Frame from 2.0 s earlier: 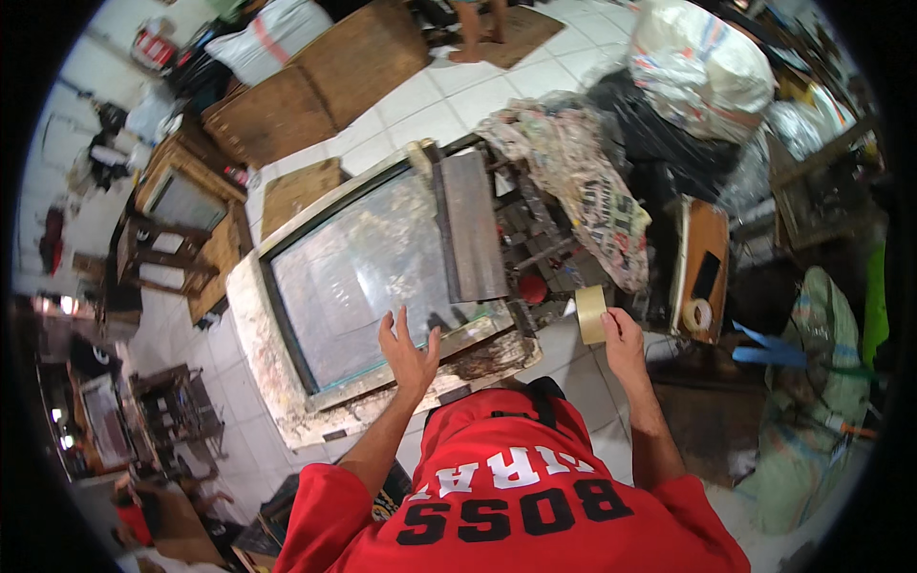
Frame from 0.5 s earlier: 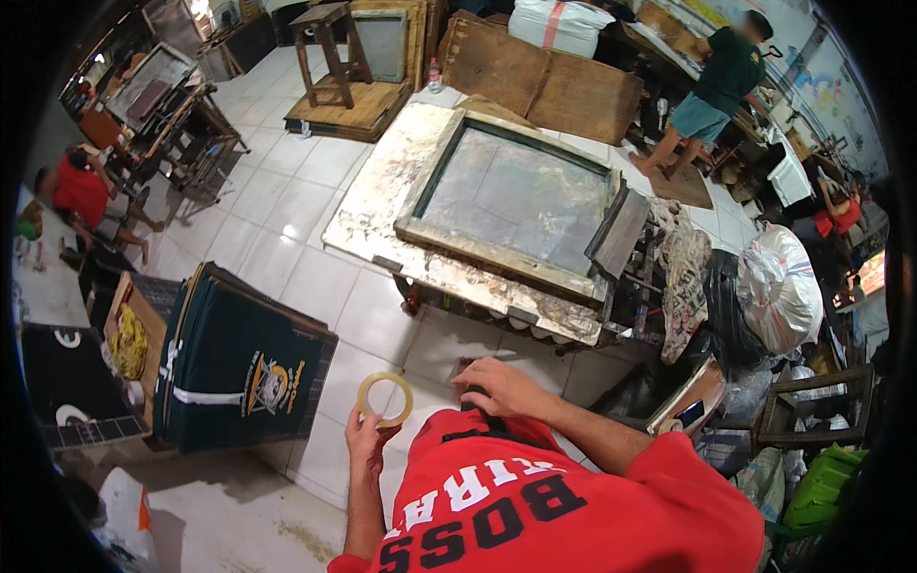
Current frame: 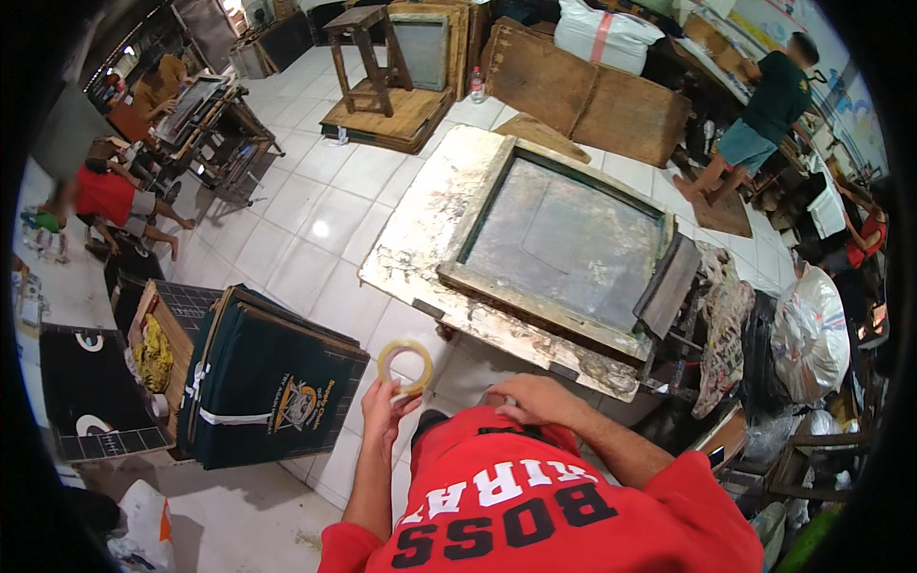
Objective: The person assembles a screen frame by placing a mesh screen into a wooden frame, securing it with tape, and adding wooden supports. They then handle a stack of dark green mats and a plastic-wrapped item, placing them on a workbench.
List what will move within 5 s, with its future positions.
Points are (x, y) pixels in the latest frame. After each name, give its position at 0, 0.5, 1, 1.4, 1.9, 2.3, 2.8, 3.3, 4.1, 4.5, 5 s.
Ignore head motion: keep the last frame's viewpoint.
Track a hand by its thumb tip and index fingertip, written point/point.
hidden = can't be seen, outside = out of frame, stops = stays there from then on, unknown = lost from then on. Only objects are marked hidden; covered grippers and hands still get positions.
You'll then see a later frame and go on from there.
roll of yellowish clear tape: (405, 367) (395, 271) (412, 257) (425, 252) (433, 260) stops
wooden mesh screen frame: (562, 246) (562, 246) (562, 247) (559, 232) (568, 229) (557, 230) (432, 218) stops
left hand: (397, 385)/(397, 374) (388, 294)/(381, 289) (400, 273)/(402, 263) (411, 270)/(415, 263) (404, 292)/(397, 288) (380, 423)/(372, 424) (331, 457)/(329, 458) (352, 505)/(357, 509) (243, 458)/(213, 455) (240, 443)/(206, 430) (252, 457)/(220, 446)
right hand: (500, 412)/(492, 393) (491, 332)/(505, 297) (483, 304)/(486, 283) (481, 298)/(483, 278) (475, 302)/(477, 279) (483, 302)/(491, 274) (357, 307)/(352, 280) (256, 325)/(254, 303) (245, 373)/(226, 339) (250, 372)/(230, 338) (256, 376)/(234, 348)

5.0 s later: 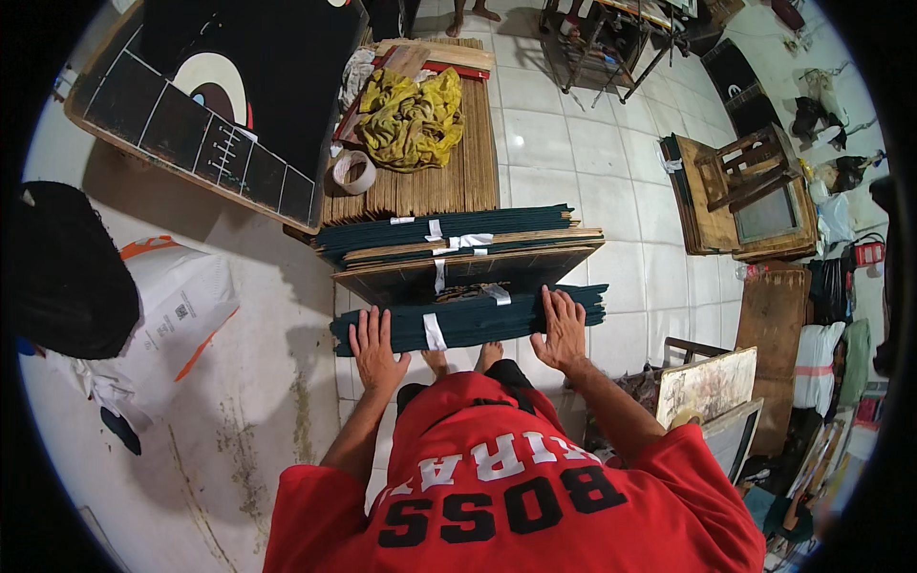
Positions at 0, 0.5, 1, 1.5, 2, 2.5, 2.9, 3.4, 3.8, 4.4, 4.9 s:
stack of boards with dark green fabric: (467, 319) (470, 385) (468, 403) (465, 393) (496, 385) (529, 378) (524, 366) (537, 332) (580, 311) (619, 270) (642, 249)
left hand: (404, 354)/(385, 311) (407, 434)/(391, 393) (358, 390)/(368, 410) (357, 384)/(349, 404) (396, 404)/(388, 423) (440, 408)/(435, 427) (435, 409)/(436, 425) (500, 384)/(502, 400) (572, 337)/(565, 357) (611, 252)/(598, 268) (640, 177)/(623, 178)
right hand: (535, 335)/(548, 286) (578, 331)/(581, 325) (576, 370)/(577, 379) (567, 359)/(575, 361) (607, 340)/(600, 339) (629, 317)/(628, 322) (629, 306)/(624, 309) (604, 272)/(603, 279) (657, 251)/(652, 254) (695, 255)/(691, 256) (722, 286)/(715, 290)

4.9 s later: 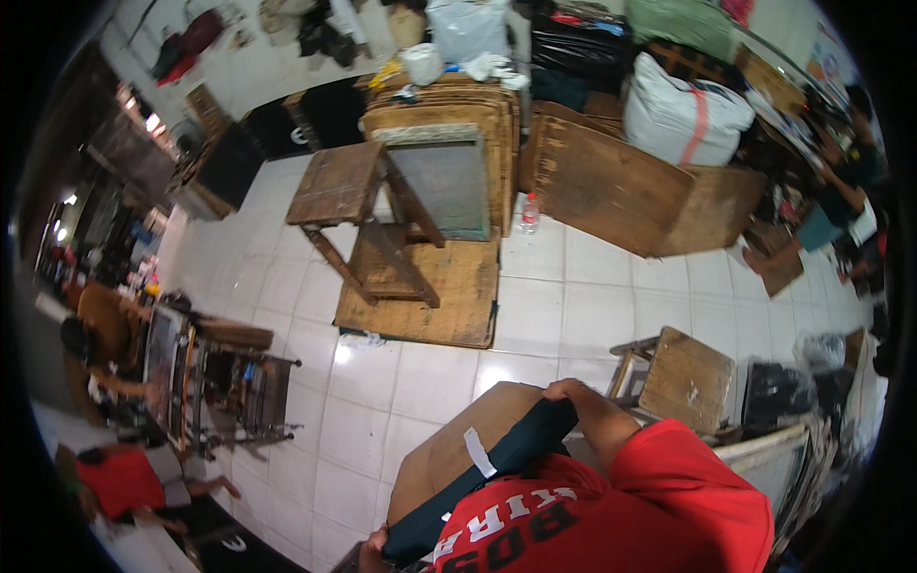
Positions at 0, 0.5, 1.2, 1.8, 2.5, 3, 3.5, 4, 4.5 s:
stack of boards with dark green fabric: (473, 461) (471, 452) (529, 447) (565, 364) (585, 308) (580, 307) (603, 324) (631, 328) (676, 323)
low light-brown wooden stool: (685, 381) (685, 381) (685, 381) (685, 381) (685, 381) (674, 408) stops
left hand: (387, 522)/(388, 531) (370, 393)/(356, 398) (540, 336)/(521, 329) (602, 273)/(597, 277) (630, 235)/(616, 229) (629, 234)/(617, 228) (654, 242)/(651, 232) (697, 289)/(692, 282) (746, 312)/(739, 310)
right hand: (546, 396)/(548, 395) (563, 480)/(561, 483) (522, 537)/(509, 536) (518, 464)/(508, 460) (637, 398)/(616, 394) (612, 436)/(605, 430) (564, 395)/(535, 402) (556, 381)/(536, 383) (596, 349)/(577, 352)

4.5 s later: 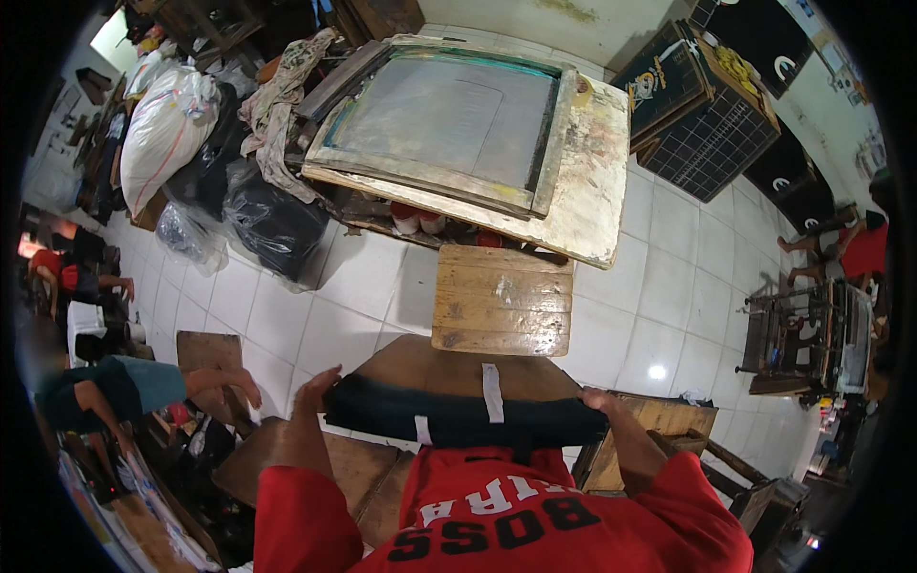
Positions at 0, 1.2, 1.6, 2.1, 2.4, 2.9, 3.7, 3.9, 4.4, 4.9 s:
stack of boards with dark green fabric: (464, 398) (456, 386) (477, 372) (470, 359) (472, 362) (477, 360) (490, 362) (489, 360) (504, 350) (504, 350)
left hand: (343, 373)/(342, 375) (344, 342)/(319, 340) (347, 315)/(328, 316) (352, 305)/(335, 308) (348, 306)/(333, 309) (347, 330)/(316, 341) (552, 353)/(494, 390) (544, 363)/(488, 389) (544, 317)/(491, 341) (613, 185)/(585, 162)
right hand: (574, 392)/(580, 390) (541, 332)/(553, 332) (544, 308)/(554, 310) (571, 411)/(586, 364) (571, 406)/(580, 368) (564, 411)/(579, 358) (715, 336)/(724, 316) (688, 351)/(691, 325) (709, 315)/(708, 313) (696, 258)/(694, 258)

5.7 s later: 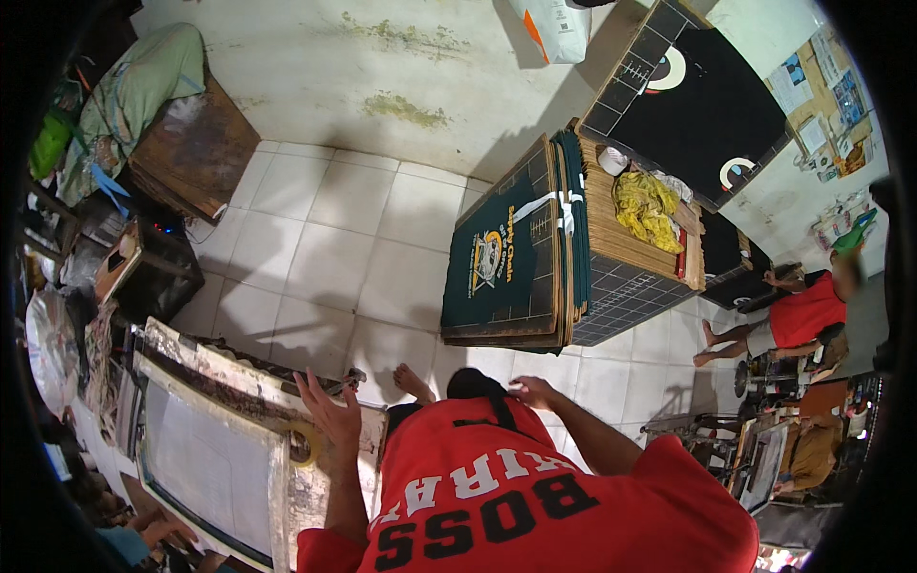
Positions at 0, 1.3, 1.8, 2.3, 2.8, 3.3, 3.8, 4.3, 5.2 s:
wooden squeegee: (128, 415) (128, 415) (128, 415) (128, 415) (128, 415) (128, 415) (128, 415) (128, 415) (150, 431)
left hand: (343, 388)/(308, 368) (290, 232)/(287, 233) (268, 185)/(267, 189) (257, 193)/(256, 195) (270, 219)/(267, 225) (290, 273)/(288, 286) (292, 314)/(293, 328) (322, 341)/(330, 350) (313, 418)/(333, 465)
right hand: (507, 394)/(510, 387) (483, 289)/(487, 300) (395, 252)/(402, 264) (383, 233)/(392, 242) (410, 243)/(418, 246) (433, 134)/(436, 138) (297, 171)/(301, 173) (185, 285)/(176, 287) (153, 413)/(147, 409)

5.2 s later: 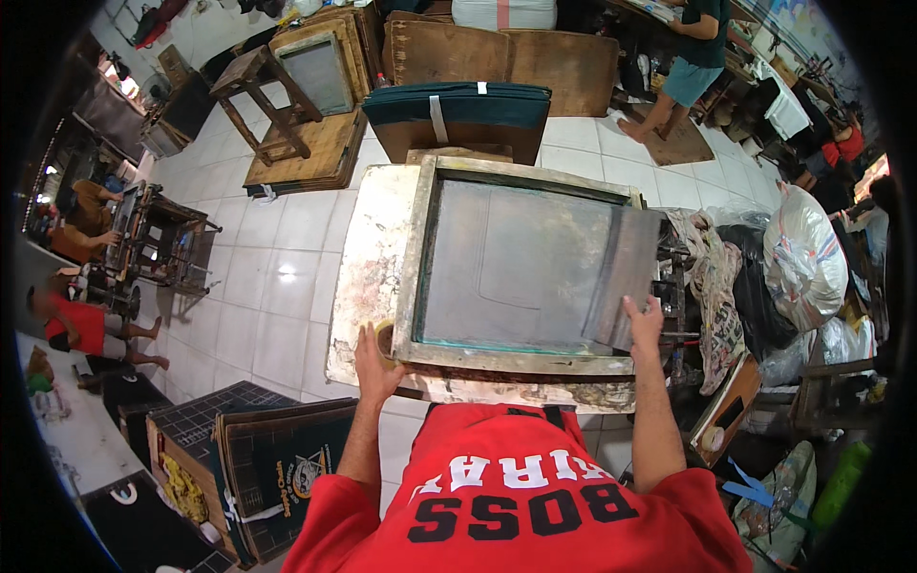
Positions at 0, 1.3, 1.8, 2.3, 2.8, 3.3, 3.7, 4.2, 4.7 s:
roll of yellowish clear tape: (384, 340) (338, 342) (319, 386) (349, 513) (261, 519) (220, 506) (212, 504) (211, 512) (211, 512)
wooden squeegee: (625, 276) (548, 278) stops
left hand: (400, 364)/(369, 324) (348, 355)/(321, 318) (331, 388)/(295, 377) (354, 507)/(331, 514) (271, 515)/(253, 529) (224, 502)/(211, 507) (216, 500)/(202, 503) (266, 490)/(248, 479) (297, 471)/(294, 460)
right hand: (625, 299)/(640, 294) (504, 352)/(496, 363) (532, 356)/(528, 361) (475, 428)/(476, 430) (405, 415)/(406, 410) (366, 474)/(369, 459) (370, 472)/(375, 459) (377, 486)/(387, 472) (416, 491)/(428, 479)

